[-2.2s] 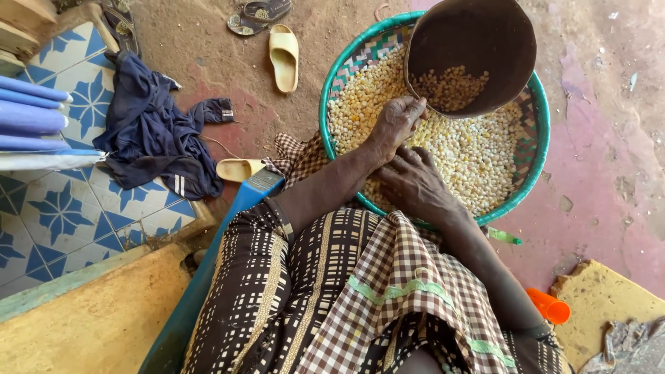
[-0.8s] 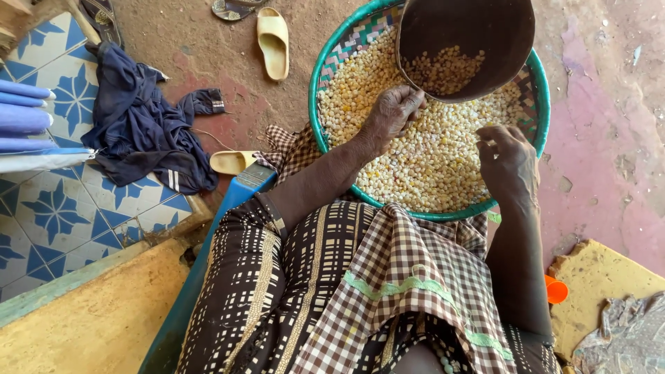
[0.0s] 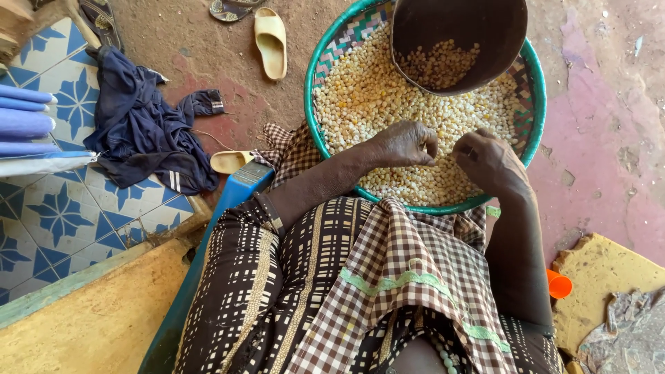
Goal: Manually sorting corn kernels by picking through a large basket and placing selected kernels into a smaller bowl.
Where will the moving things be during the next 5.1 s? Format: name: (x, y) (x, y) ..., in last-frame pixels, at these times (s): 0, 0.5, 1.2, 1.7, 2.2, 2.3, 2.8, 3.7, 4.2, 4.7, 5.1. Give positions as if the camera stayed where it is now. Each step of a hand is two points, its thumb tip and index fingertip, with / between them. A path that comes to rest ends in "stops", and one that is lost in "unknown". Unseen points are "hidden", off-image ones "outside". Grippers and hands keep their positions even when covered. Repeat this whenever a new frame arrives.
left hand: (432, 164)/(432, 161) (422, 174)/(422, 170) (432, 117)/(426, 127) (427, 99)/(426, 118) (399, 146)/(402, 146) (395, 147)/(398, 148) (399, 147)/(397, 146) (412, 141)/(412, 140) (423, 112)/(419, 129) (395, 83)/(404, 107) (390, 76)/(399, 100)
right hand: (460, 156)/(459, 150) (465, 150)/(459, 142) (483, 135)/(485, 124) (448, 137)/(440, 128) (444, 140)/(444, 133) (445, 139)/(445, 133) (448, 135)/(441, 125) (434, 139)/(429, 130) (454, 123)/(436, 122) (423, 130)/(421, 119) (408, 128)/(400, 128)

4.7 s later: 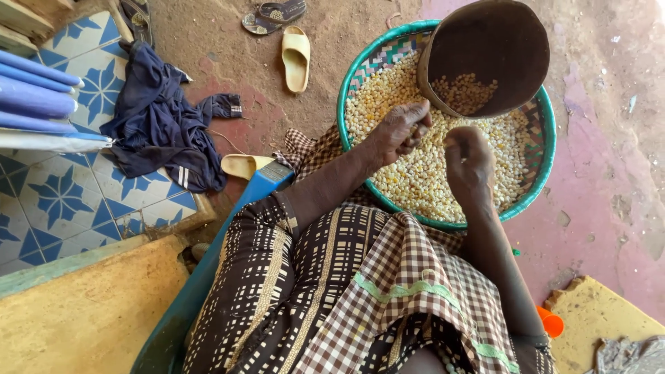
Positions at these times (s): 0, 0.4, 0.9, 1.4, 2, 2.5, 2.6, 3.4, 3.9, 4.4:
left hand: (424, 99)/(428, 123) (420, 93)/(425, 115) (418, 90)/(425, 112) (414, 86)/(422, 107) (414, 85)/(423, 105) (409, 81)/(419, 101) (408, 81)/(418, 101) (411, 85)/(415, 103) (413, 88)/(418, 106) (426, 102)/(432, 135)
right hand: (446, 145)/(444, 135) (427, 145)/(419, 144) (425, 149)/(423, 146) (431, 157)/(428, 149) (426, 157)/(427, 151) (391, 166)/(397, 163) (388, 167)/(398, 164) (419, 175)/(416, 170) (407, 178)/(408, 177) (463, 141)/(456, 126)

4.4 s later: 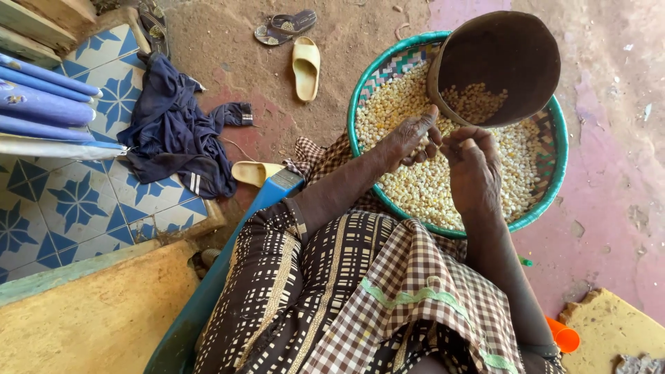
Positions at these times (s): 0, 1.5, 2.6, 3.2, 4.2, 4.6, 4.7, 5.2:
left hand: (431, 107)/(438, 139) (401, 87)/(414, 106) (405, 89)/(414, 106) (406, 88)/(416, 105) (408, 88)/(418, 104) (411, 91)/(418, 108) (415, 95)/(420, 110) (421, 99)/(424, 112)
right hand: (468, 144)/(461, 129) (494, 180)/(493, 170) (469, 176)/(465, 168) (434, 179)/(439, 180) (408, 159)/(409, 154) (451, 154)/(447, 156) (468, 156)/(466, 159) (449, 213)/(448, 209)

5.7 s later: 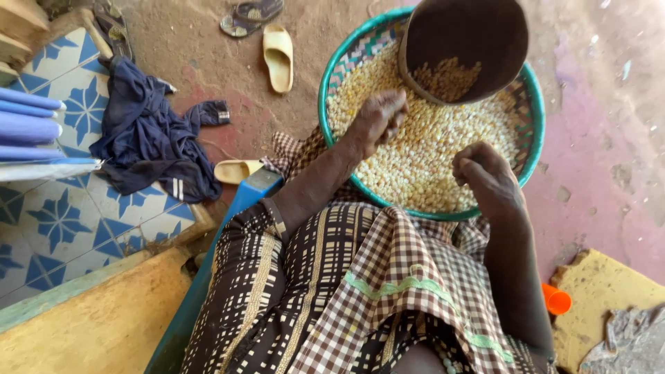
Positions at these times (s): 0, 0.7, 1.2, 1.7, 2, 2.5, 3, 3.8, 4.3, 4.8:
green-rimmed woven basket of corn: (431, 112) (431, 112) (436, 123) (458, 103) (449, 100) (436, 110) stops
left hand: (401, 93)/(406, 110) (425, 114)/(418, 133) (428, 166)/(412, 175) (427, 184)/(407, 180) (424, 186)/(408, 179) (437, 176)/(422, 173) (403, 117)/(405, 133) stops
right hand: (463, 167)/(460, 158) (510, 132)/(550, 111) (526, 153)/(543, 121) (544, 157)/(569, 129) (533, 156)/(557, 130) (451, 146)/(466, 125) (428, 178)/(417, 164) (430, 154)/(424, 152) (430, 149)/(427, 146) (431, 131)/(423, 124)

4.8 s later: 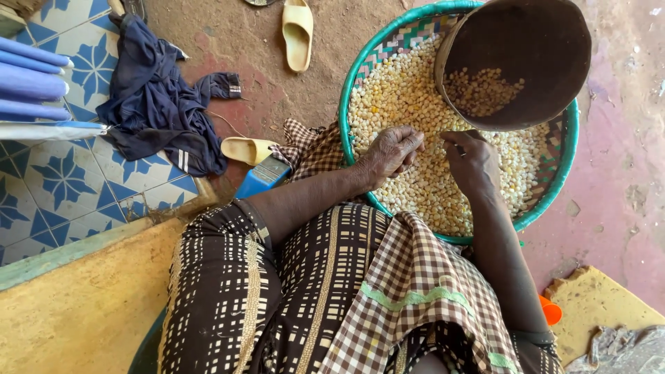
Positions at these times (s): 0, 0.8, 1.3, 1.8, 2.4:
right hand: (449, 148)/(442, 138) (482, 150)/(481, 148) (518, 130)/(520, 137) (499, 142)/(504, 140) (499, 143)/(501, 140)

